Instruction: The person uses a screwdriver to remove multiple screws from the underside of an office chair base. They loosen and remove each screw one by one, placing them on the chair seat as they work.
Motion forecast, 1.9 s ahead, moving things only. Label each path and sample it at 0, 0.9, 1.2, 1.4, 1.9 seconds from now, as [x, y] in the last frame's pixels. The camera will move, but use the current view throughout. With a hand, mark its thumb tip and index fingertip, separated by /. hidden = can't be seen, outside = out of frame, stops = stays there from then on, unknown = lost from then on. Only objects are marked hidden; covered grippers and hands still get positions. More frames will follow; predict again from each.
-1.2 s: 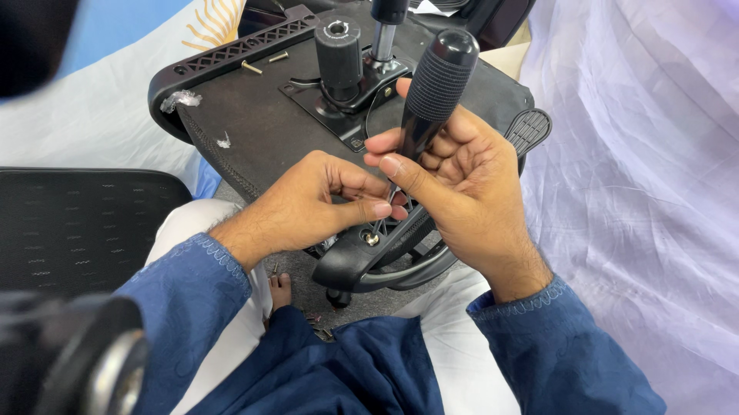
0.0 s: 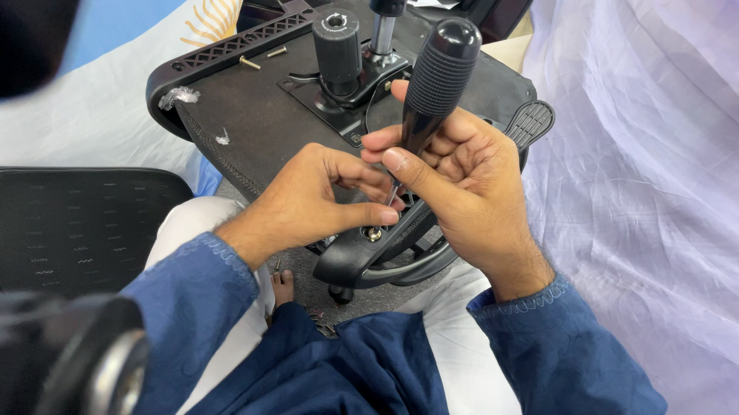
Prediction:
black-handled screwdriver: [426, 108] [421, 104] [416, 110] [417, 112] [411, 126]
left hand: [394, 213]/[397, 197] [387, 210]/[394, 201] [388, 211]/[395, 201] [386, 208]/[397, 201] [386, 215]/[394, 214]
right hand: [396, 155]/[398, 86] [395, 152]/[394, 85] [393, 154]/[397, 107] [398, 156]/[399, 112] [387, 173]/[389, 121]

